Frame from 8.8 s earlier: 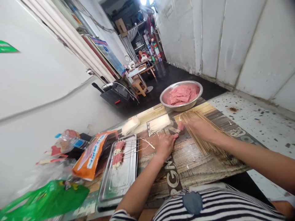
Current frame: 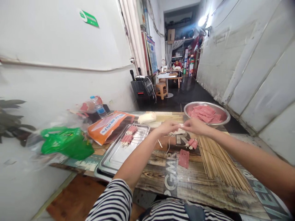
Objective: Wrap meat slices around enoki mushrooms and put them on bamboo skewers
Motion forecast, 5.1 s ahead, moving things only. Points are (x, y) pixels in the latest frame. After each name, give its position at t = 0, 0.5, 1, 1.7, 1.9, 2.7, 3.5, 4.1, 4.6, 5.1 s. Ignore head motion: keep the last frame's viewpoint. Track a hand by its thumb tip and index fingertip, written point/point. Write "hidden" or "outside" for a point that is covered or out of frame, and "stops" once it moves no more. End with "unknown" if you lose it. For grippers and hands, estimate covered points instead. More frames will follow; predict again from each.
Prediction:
small bunch of enoki mushrooms: (181, 126) (181, 131) (177, 127) (179, 129) (179, 129) (179, 130) (191, 123) (187, 135) (184, 141) (184, 152)
left hand: (181, 127)/(180, 132) (181, 130)/(182, 128) (174, 125)/(175, 127) (178, 126)/(179, 126) (177, 126)/(178, 126) (178, 126)/(179, 127) (177, 128)/(179, 126) (187, 139)/(186, 141) (186, 139)/(188, 142) (187, 150)/(185, 155)
right hand: (182, 128)/(185, 132) (180, 130)/(181, 134) (180, 129)/(181, 130) (179, 125)/(181, 127) (179, 125)/(181, 127) (180, 127)/(183, 130) (191, 119)/(194, 123) (189, 131)/(190, 133) (188, 154)/(180, 147) (187, 154)/(181, 150)

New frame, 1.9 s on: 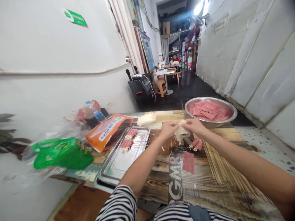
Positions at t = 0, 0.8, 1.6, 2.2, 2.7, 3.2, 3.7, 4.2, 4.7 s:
small bunch of enoki mushrooms: (181, 129) (181, 130) (194, 123) (190, 135) (187, 143) (188, 154) (188, 162) hidden hidden
left hand: (179, 125)/(180, 125) (180, 126)/(181, 127) (179, 127)/(181, 125) (190, 140)/(190, 142) (190, 140)/(191, 143) (191, 152)/(189, 157) (192, 162)/(190, 161) (188, 167)/(191, 167) (187, 173)/(190, 166)
right hand: (181, 125)/(183, 127) (182, 126)/(185, 130) (193, 119)/(197, 122) (192, 131)/(193, 133) (192, 157)/(183, 150) (191, 156)/(185, 152) (194, 165)/(188, 163) (193, 172)/(187, 167) (192, 172)/(187, 169)

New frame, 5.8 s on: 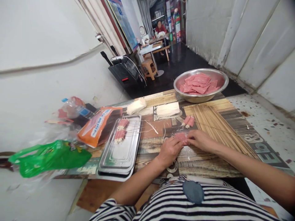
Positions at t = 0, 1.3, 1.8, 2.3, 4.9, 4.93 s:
pink meat slice: (183, 138) (180, 137) (178, 136) (179, 137) (179, 133) (179, 133)
left hand: (184, 146)/(186, 143) (182, 142)/(181, 143) (182, 144)/(181, 141) (180, 141)/(181, 143) (178, 136)/(178, 134) (178, 136)/(178, 133)
right hand: (185, 140)/(186, 144) (183, 142)/(178, 140) unknown

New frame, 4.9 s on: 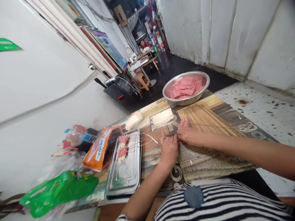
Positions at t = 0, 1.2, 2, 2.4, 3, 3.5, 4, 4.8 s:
bamboo skewer with meat and enoki roll: (186, 124) (195, 148) (193, 145) (193, 144) (191, 143) (186, 141) (185, 141) hidden
meat and enoki roll: (182, 123) (188, 145) (188, 142) (188, 142) (186, 141) (182, 138) (182, 139) hidden
right hand: (180, 136)/(180, 139) (203, 147)/(200, 150) (203, 147)/(200, 147) (202, 146)/(201, 148) (199, 146)/(196, 147) (191, 142)/(189, 145) (203, 146)/(204, 149) (197, 118)/(199, 121)

